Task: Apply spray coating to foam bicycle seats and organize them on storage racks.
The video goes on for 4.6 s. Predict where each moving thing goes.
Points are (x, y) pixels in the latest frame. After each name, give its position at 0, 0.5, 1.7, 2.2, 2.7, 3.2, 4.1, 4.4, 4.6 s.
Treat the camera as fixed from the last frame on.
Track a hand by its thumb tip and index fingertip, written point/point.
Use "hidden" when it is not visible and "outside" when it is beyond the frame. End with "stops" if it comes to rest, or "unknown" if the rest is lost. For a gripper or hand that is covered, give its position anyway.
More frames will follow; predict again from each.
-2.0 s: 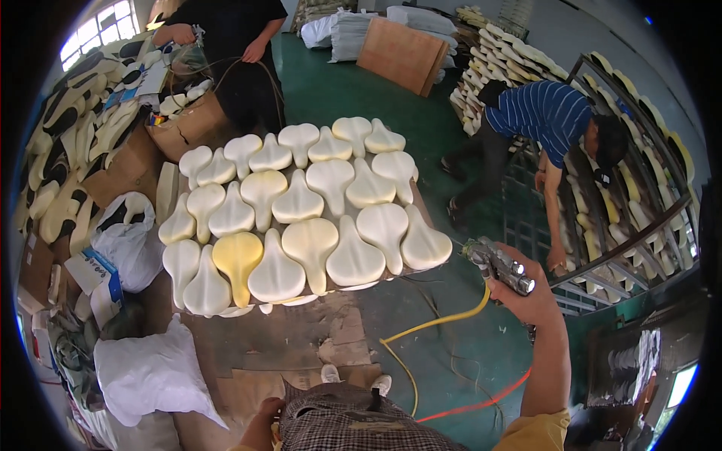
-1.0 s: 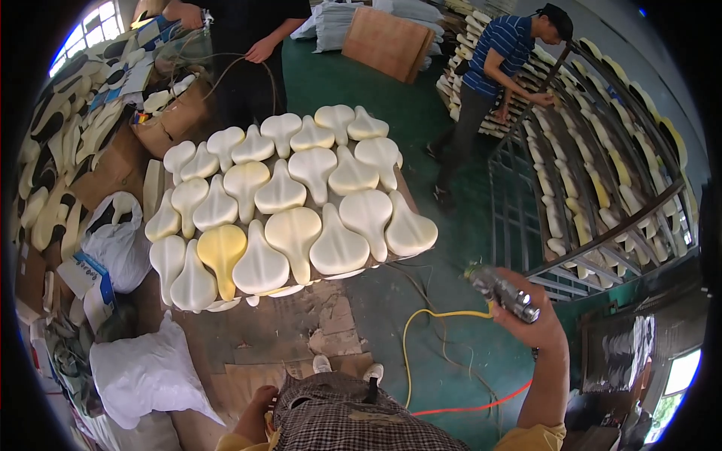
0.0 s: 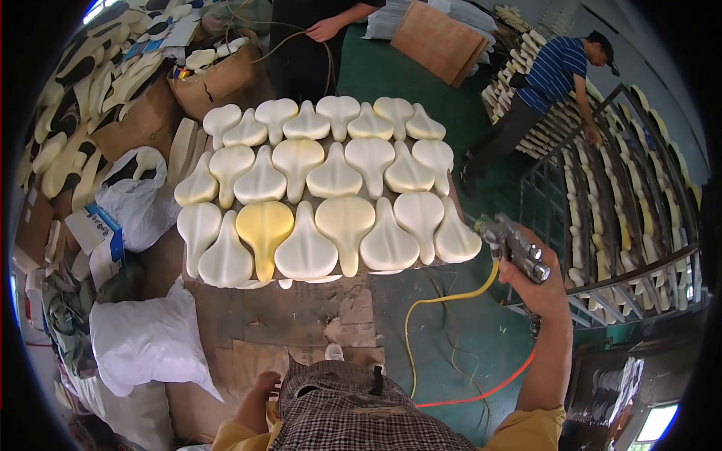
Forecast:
metal spray gun with hoses: (513, 247) (528, 315) (475, 258) (447, 297) (460, 372) (467, 395) (383, 436) (353, 440) (328, 435)
left hand: (279, 375)/(280, 376) (291, 387)/(292, 389) (255, 405)/(254, 403) (244, 385)/(246, 387) (251, 405)/(249, 399) (256, 411)/(255, 407) (228, 409)/(230, 407) (226, 406)/(227, 404) (221, 405)/(223, 402)
right hand: (503, 265)/(505, 228) (517, 334)/(520, 299) (458, 281)/(463, 241) (425, 320)/(433, 275) (442, 391)/(454, 350) (450, 413)/(463, 377) (374, 449)/(376, 417) outside/(348, 421) (311, 445)/(321, 408)

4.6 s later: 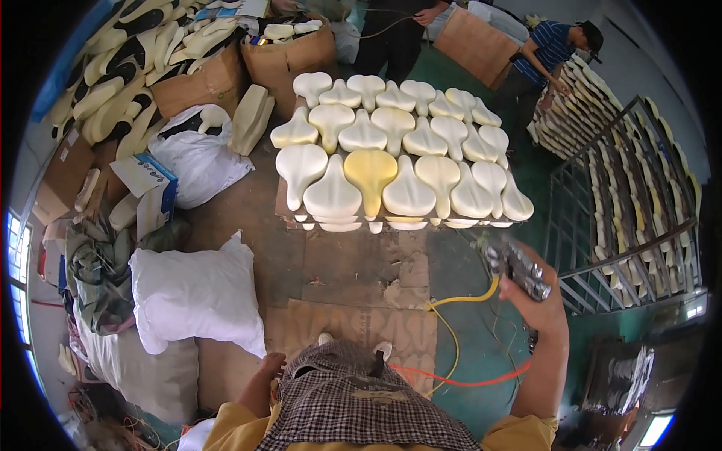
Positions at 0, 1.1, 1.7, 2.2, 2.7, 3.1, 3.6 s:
metal spray gun with hoses: (517, 267) (447, 261) (416, 260) (398, 221) (428, 220) (456, 213) (550, 301)
left hand: (285, 357)/(284, 356) (269, 362)/(270, 362) (267, 358)/(268, 358) (266, 363)/(269, 362) (274, 352)/(276, 352) (292, 345)/(292, 344) (367, 266)/(364, 268)
right hand: (503, 284)/(507, 248) (433, 287)/(434, 248) (406, 284)/(407, 241) (383, 249)/(387, 203) (416, 245)/(419, 200) (450, 236)/(446, 192) (542, 310)/(546, 291)

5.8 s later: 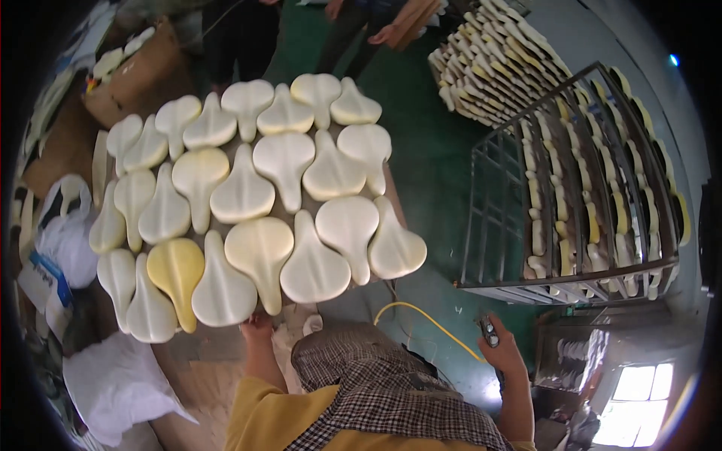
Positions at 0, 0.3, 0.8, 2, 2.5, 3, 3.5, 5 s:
metal spray gun with hoses: (490, 331) (488, 355) (475, 367) (480, 371) (478, 411) (506, 378) (539, 335) (511, 296)
board of foam seats, one bright yellow: (241, 201) (251, 194) (252, 198) hidden (477, 203) (493, 188) stops
right hand: (483, 342)/(490, 317) (481, 366)/(491, 346) (469, 378)/(476, 362) (476, 379)/(482, 367) (474, 416)/(479, 408) (504, 386)/(507, 375) (539, 347)/(534, 323) (504, 308)/(509, 277)

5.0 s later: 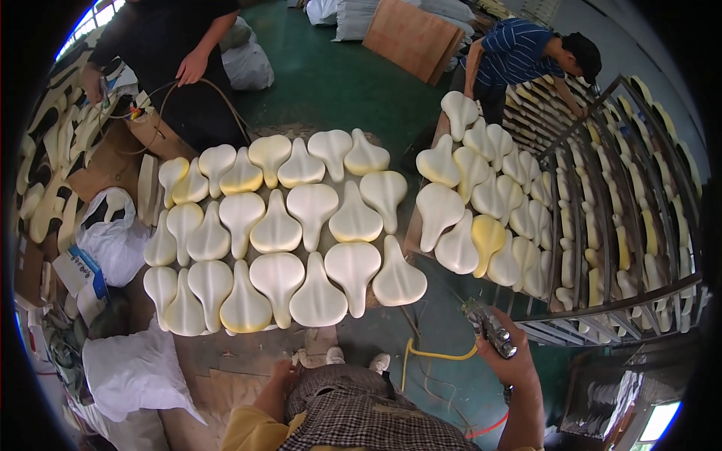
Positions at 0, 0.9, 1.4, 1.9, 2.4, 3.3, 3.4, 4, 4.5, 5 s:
metal spray gun with hoses: (490, 328) (489, 368) (502, 396) (491, 408) (463, 364) (435, 424) (431, 426) (427, 431) (391, 387) (383, 375)
left hand: (292, 362)/(293, 363) (295, 384)/(296, 386) (298, 401)/(295, 401) (291, 399)/(291, 400) (270, 405)/(271, 403) (259, 393)/(260, 393) (258, 393)/(259, 393) (249, 389)/(251, 389) (244, 393)/(246, 394) (244, 395)/(246, 396)
right hand: (480, 341)/(489, 308) (479, 379)/(489, 350) (493, 406)/(502, 380) (483, 417)/(492, 392) (452, 376)/(461, 345) (429, 430)/(440, 402) (421, 436)/(431, 408) (413, 440)/(427, 413) (373, 397)/(386, 360) (362, 388)/(375, 350)

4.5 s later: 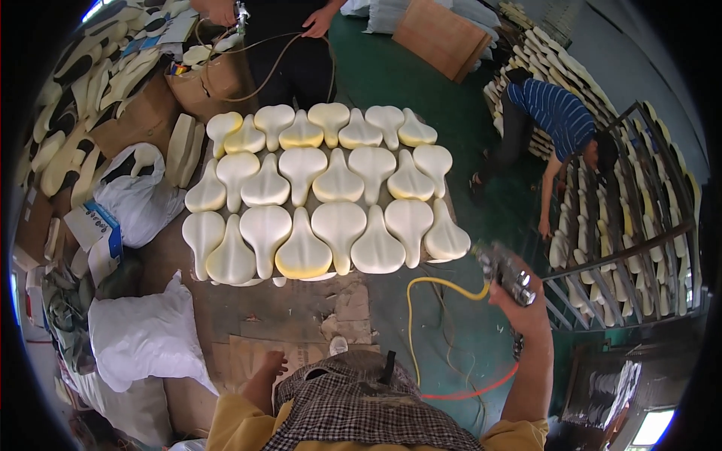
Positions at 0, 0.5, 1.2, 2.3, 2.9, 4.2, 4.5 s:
metal spray gun with hoses: (507, 274) (502, 261) (486, 369) (444, 317) (439, 309) (401, 403) (385, 415)
left hand: (283, 353)/(283, 355) (283, 355)/(283, 357) (279, 362)/(279, 362) (240, 380)/(243, 382) (243, 372)/(245, 373) (234, 390)/(236, 390) (225, 393)/(227, 393)
right hand: (493, 286)/(500, 253) (486, 276)/(493, 243) (476, 382)/(484, 351) (428, 330)/(439, 292) (421, 328)/(434, 291) (380, 422)/(395, 389) (370, 428)/(384, 398)

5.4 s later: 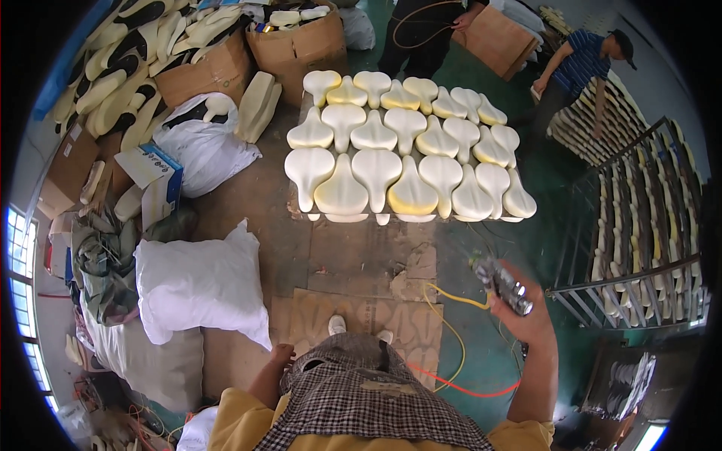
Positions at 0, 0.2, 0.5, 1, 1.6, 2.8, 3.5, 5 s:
metal spray gun with hoses: (503, 285) (510, 258) (474, 253) (470, 281) (425, 246) (509, 262) (572, 335) (539, 358)
board of foam seats, several yellow-edged: (411, 144) (411, 144) (411, 144) (411, 144) (411, 144) (411, 144) (425, 149) (474, 143)
left hand: (293, 346)/(292, 347) (292, 345)/(292, 345) (289, 345)/(289, 346) (286, 346)/(288, 348) (282, 349)/(284, 350) (327, 299)/(327, 304) (410, 225)/(414, 226) (445, 222)/(448, 221)
right hand: (492, 299)/(498, 263) (494, 278)/(500, 244) (464, 279)/(469, 243) (457, 298)/(462, 261) (414, 264)/(415, 224) (504, 277)/(505, 249) (570, 342)/(573, 333) (537, 364)/(540, 357)

